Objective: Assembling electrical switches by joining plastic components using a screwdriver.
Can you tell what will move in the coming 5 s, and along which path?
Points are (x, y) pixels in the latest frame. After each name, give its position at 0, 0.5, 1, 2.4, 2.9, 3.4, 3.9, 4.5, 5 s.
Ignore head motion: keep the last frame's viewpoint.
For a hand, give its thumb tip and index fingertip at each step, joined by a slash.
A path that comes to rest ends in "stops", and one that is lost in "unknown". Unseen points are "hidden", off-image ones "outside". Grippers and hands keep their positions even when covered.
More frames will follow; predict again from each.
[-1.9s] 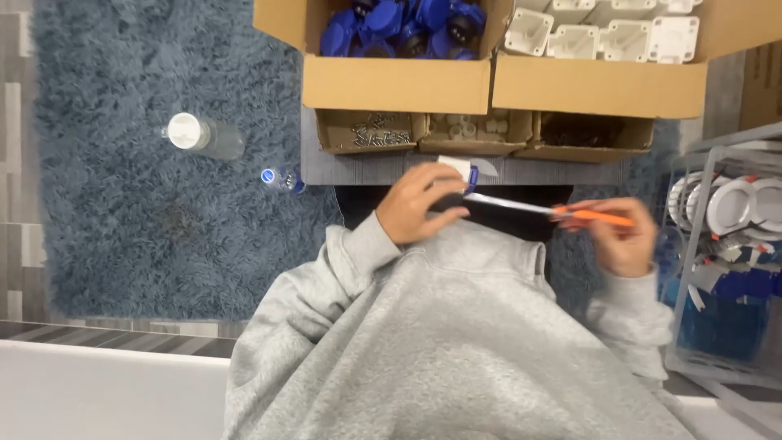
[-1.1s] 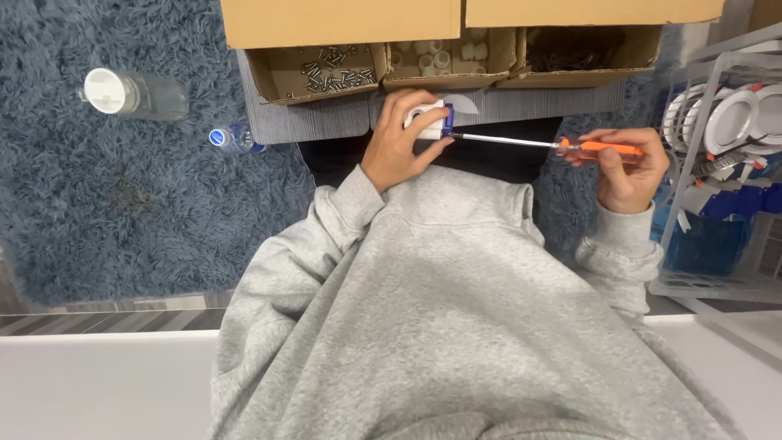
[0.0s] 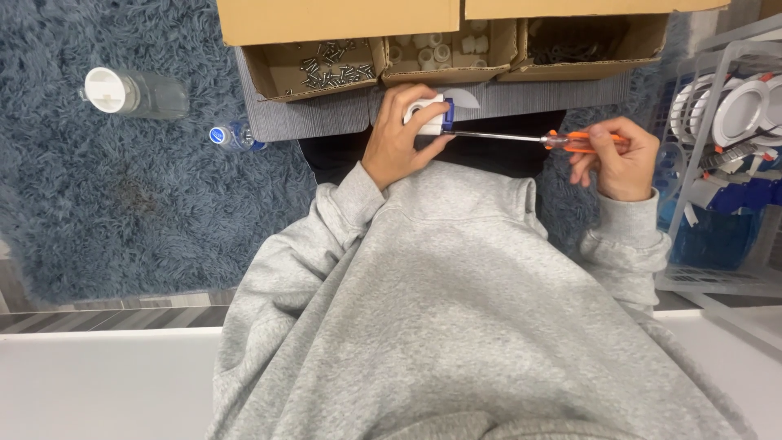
right hand: (594, 130)/(590, 137) (590, 136)/(592, 132) (575, 155)/(590, 147) (575, 144)/(576, 123) (578, 151)/(594, 131) (581, 140)/(589, 127) (586, 134)/(587, 124) (585, 135)/(592, 121) (587, 135)/(593, 119)

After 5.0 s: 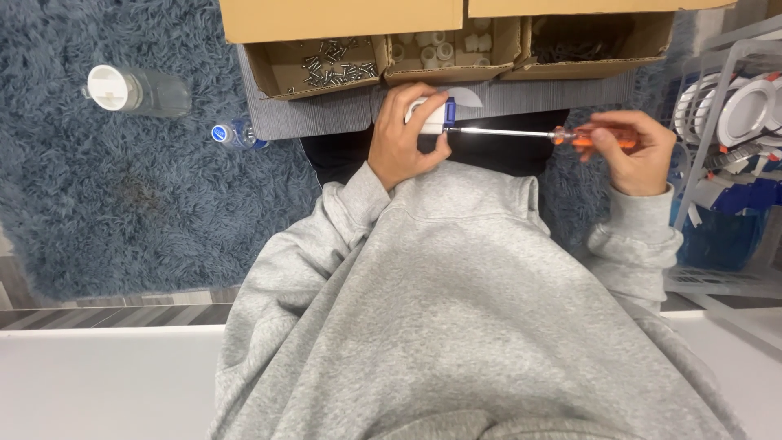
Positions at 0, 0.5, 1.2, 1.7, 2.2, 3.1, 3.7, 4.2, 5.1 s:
orange-handled screwdriver: (549, 134) (548, 136) (553, 138) (555, 134) (563, 118) (559, 137) (548, 136) stops
left hand: (444, 131)/(445, 93) (445, 132)/(446, 93) (450, 131)/(446, 93) (427, 108)/(427, 104) (429, 128)/(412, 110) (435, 131)/(446, 120) (442, 135)/(444, 109) (454, 138)/(444, 110) (456, 143)/(451, 111)
right hand: (591, 134)/(597, 118) (592, 137)/(595, 123) (592, 150)/(598, 135) (601, 150)/(609, 132) (608, 147)/(622, 124) (620, 137)/(624, 130) (598, 135)/(603, 128) (587, 134)/(583, 132) (582, 144)/(590, 131)

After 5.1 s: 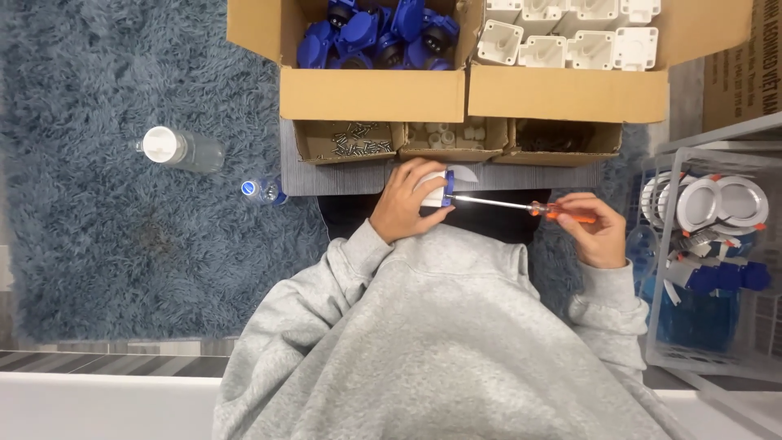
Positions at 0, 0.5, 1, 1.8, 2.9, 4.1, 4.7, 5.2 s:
right hand: (559, 215)/(565, 205) (561, 211)/(563, 206) (565, 207)/(561, 204) (560, 211)/(563, 205) (581, 199)/(558, 204) (554, 220)/(561, 202) (556, 217)/(561, 204) (564, 224)/(568, 211)

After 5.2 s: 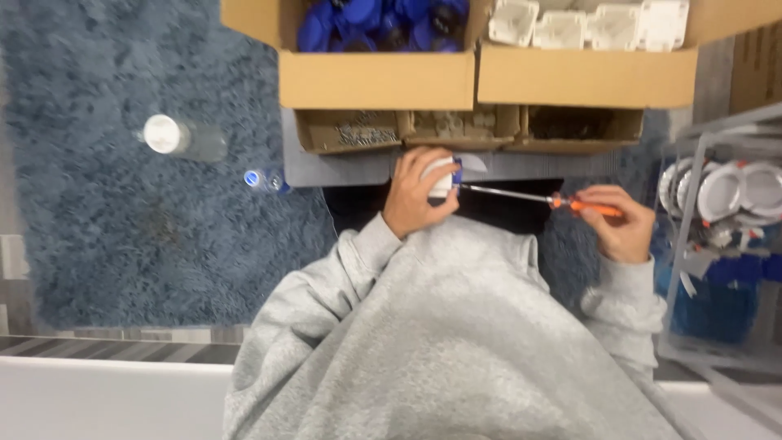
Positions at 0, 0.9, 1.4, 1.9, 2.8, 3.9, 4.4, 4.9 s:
orange-handled screwdriver: (545, 199) (559, 197) (561, 188) (569, 191) (548, 196) (536, 197) stops
left hand: (454, 189)/(458, 164) (388, 136)/(388, 124) (455, 193)/(459, 159) (449, 197)/(448, 151) (458, 192)/(454, 174) (453, 193)/(462, 178) stops
right hand: (580, 215)/(585, 201) (600, 214)/(604, 203) (607, 210)/(607, 190) (632, 197)/(631, 191) (607, 195)/(610, 191) (584, 203)/(577, 186) (575, 212)/(592, 191) (577, 205)/(587, 182)

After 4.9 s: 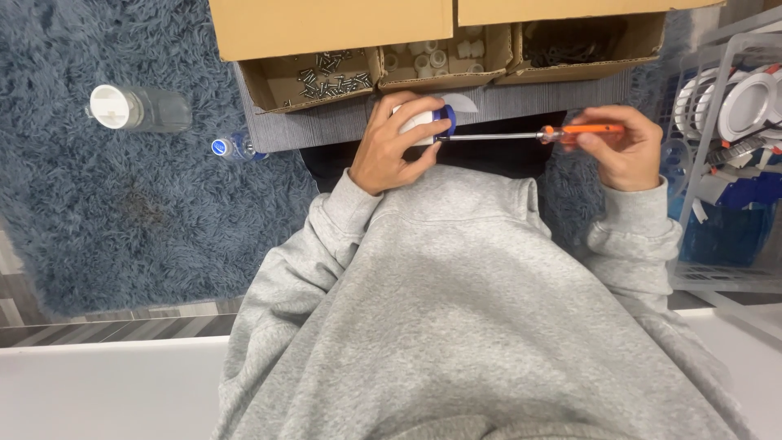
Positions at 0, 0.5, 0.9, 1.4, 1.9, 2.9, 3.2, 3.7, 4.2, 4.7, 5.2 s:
orange-handled screwdriver: (535, 134) (532, 137) (529, 136) (531, 134) (532, 135) (533, 127) (536, 122) (541, 124) (541, 125) (546, 129) (551, 132)
right hand: (579, 140)/(590, 112) (579, 130)/(582, 118) (583, 130)/(575, 113) (572, 142)/(587, 122) (580, 133)/(585, 119) (579, 116)/(576, 113) (570, 129)/(580, 110) (577, 123)/(581, 109) (594, 113)/(588, 109) (593, 131)/(597, 123) (591, 139)/(598, 130)

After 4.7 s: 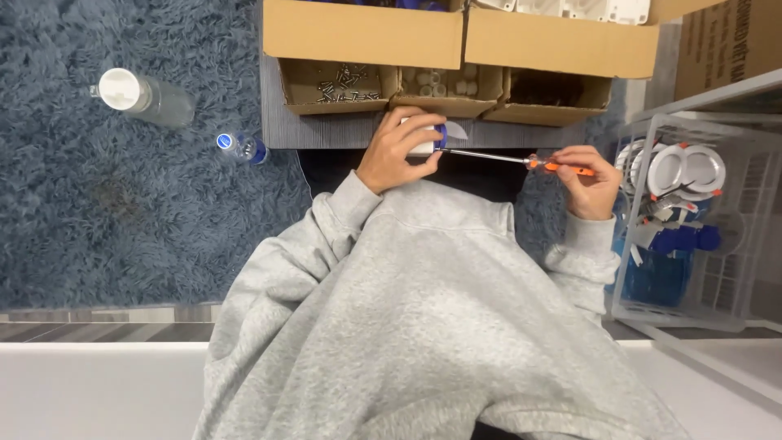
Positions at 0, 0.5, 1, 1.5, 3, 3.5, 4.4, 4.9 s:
orange-handled screwdriver: (520, 160) (525, 162) (530, 161) (531, 150) (519, 158) (517, 155) (504, 158) (506, 157)
left hand: (440, 151)/(444, 138) (438, 151)/(441, 139) (432, 139)/(434, 133) (402, 123)/(404, 123) (437, 153)/(440, 139) stops
right hand: (558, 164)/(560, 159) (557, 170)/(562, 164) (567, 175)/(576, 167) (562, 176)/(578, 161) (564, 161)/(572, 154) (560, 156)/(567, 148) (557, 146)/(542, 148) (536, 168)/(544, 151)

